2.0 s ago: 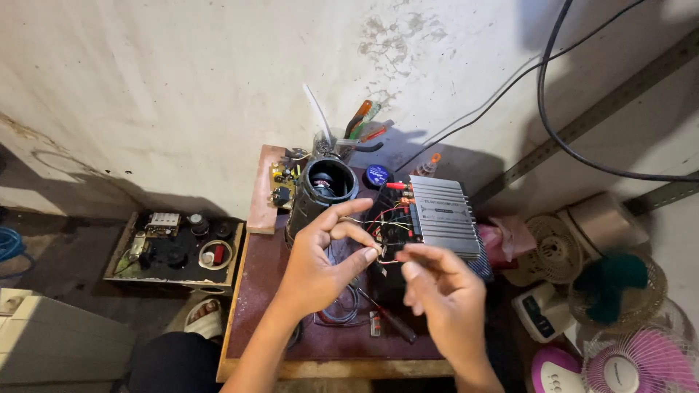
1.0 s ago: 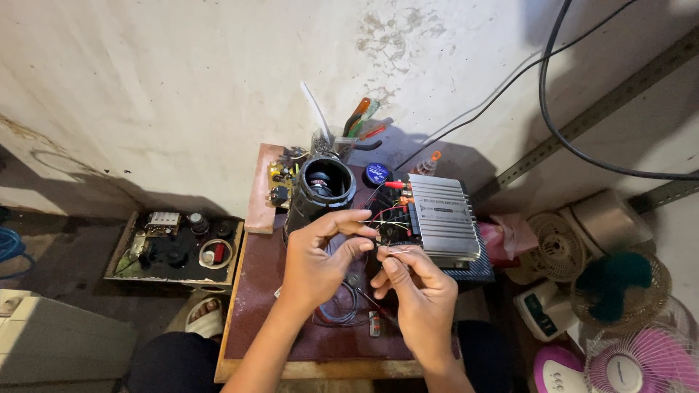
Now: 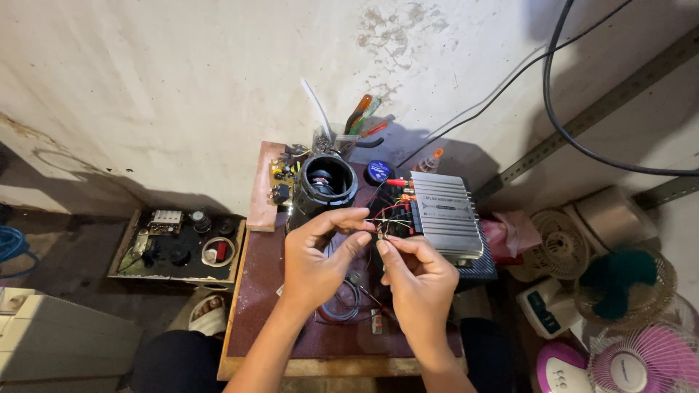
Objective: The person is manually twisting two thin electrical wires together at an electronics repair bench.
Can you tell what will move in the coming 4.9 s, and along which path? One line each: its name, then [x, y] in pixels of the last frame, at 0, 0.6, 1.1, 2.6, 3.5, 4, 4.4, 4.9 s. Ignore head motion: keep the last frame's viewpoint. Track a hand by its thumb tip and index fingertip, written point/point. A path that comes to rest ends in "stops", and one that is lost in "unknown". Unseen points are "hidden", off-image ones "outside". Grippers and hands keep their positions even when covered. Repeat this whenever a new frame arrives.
thin electrical wires: [380, 234] [378, 232] [380, 231] [379, 235] [377, 254] [377, 255] [377, 254] [377, 249]
left hand: [368, 234]/[365, 212] [368, 237]/[365, 214] [371, 238]/[366, 214] [371, 234]/[344, 179] [377, 257]/[364, 185] [377, 260]/[369, 186] [375, 262]/[360, 181] [375, 255]/[352, 177]

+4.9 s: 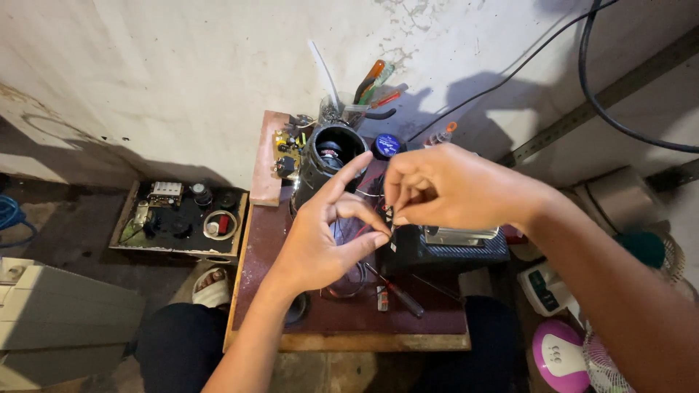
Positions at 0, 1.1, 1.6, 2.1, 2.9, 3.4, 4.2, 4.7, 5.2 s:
left hand: [389, 237]/[367, 152] [388, 225]/[362, 150] [391, 234]/[371, 158] [388, 238]/[388, 221] [392, 237]/[380, 167] [393, 236]/[383, 168] [392, 237]/[377, 159] stops
right hand: [401, 218]/[396, 211] [386, 235]/[405, 226] [400, 235]/[404, 226] [398, 233]/[392, 228] [399, 230]/[389, 226] [402, 230]/[396, 222] [401, 230]/[390, 227] stops

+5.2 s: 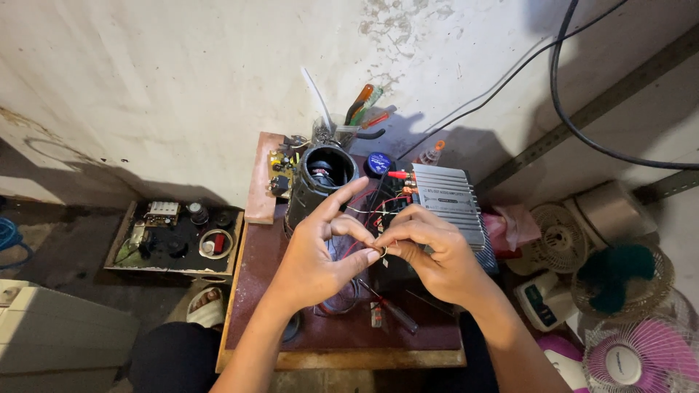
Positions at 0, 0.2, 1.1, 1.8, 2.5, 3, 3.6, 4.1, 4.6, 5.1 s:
left hand: [378, 252]/[365, 180] [378, 252]/[365, 178] [380, 254]/[368, 180] [380, 254]/[367, 179] [381, 252]/[371, 186] [371, 241]/[357, 174] [376, 235]/[363, 188] stops
right hand: [387, 246]/[377, 243] [387, 246]/[377, 243] [388, 247]/[378, 244] [388, 248]/[378, 245] [387, 246]/[383, 234] [392, 241]/[390, 222] [396, 241]/[399, 220] [387, 239]/[391, 217] [385, 243]/[390, 216] [385, 250]/[390, 248]

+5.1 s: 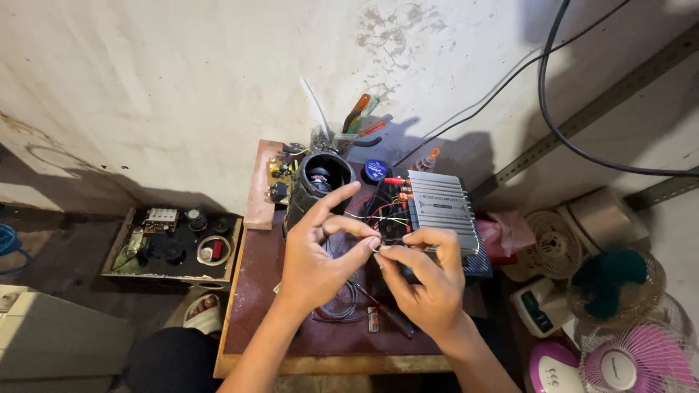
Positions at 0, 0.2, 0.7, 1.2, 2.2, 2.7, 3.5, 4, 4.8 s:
right hand: [382, 252]/[387, 249] [377, 248]/[380, 246] [384, 242]/[383, 241] stops

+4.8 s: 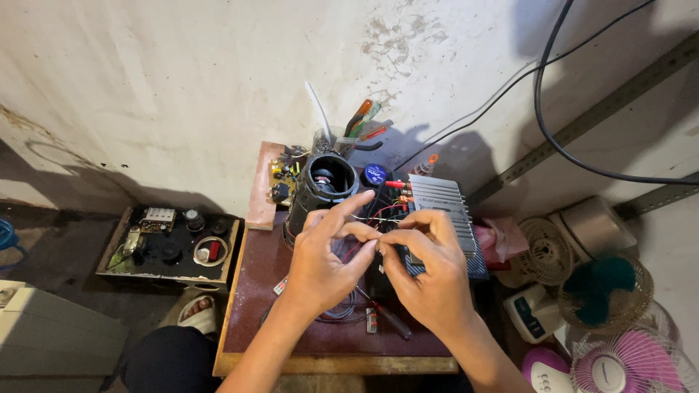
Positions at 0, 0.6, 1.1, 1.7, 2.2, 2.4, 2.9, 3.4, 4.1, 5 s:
thin electrical wires: [379, 240] [381, 246] [382, 247] [388, 249] [386, 257] [385, 257] [385, 260] [387, 260] [393, 261] [393, 263]
left hand: [375, 242]/[370, 194] [375, 236]/[362, 186] [378, 237]/[363, 187] [379, 247]/[375, 188] [377, 262]/[383, 198] [375, 261]/[379, 197] [374, 264]/[371, 188] [379, 266]/[369, 187] stops
right hand: [386, 244]/[383, 237] [382, 263]/[380, 260] [397, 248]/[397, 246] [395, 235]/[395, 219] [386, 248]/[380, 233] [382, 246]/[378, 227] [382, 247]/[372, 225] [386, 249]/[377, 227] [392, 247]/[378, 228] [393, 247]/[377, 230]

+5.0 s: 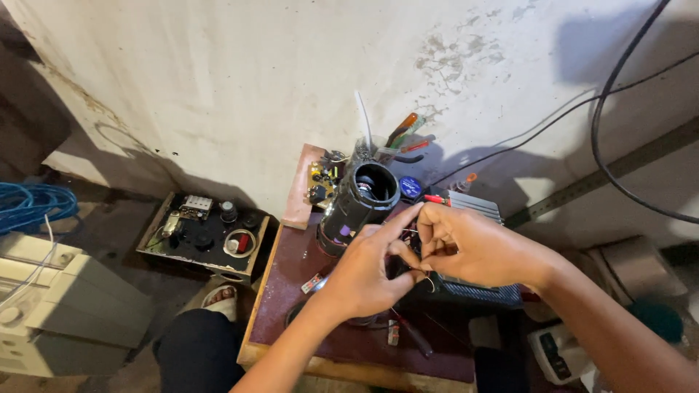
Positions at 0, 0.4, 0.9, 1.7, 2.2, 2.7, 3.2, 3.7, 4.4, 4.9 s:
thin electrical wires: [428, 278] [426, 271] [425, 274] [426, 275] [429, 274] [422, 257] [431, 265] [434, 263] [444, 276] [452, 279]
left hand: [418, 282]/[425, 204] [413, 273]/[418, 201] [412, 276]/[423, 207] [413, 276]/[427, 208] [419, 275]/[428, 208] [413, 253]/[405, 194] [425, 254]/[416, 208] [425, 249]/[420, 217] [446, 275]/[447, 272] [443, 278]/[446, 274]
right hand: [428, 263]/[414, 244] [424, 257]/[423, 241] [423, 264]/[420, 246] [422, 266]/[416, 245] [429, 264]/[424, 244] [441, 267]/[448, 238] [431, 287]/[436, 269] [433, 278]/[435, 273] [436, 282]/[441, 278] [459, 288]/[458, 285]

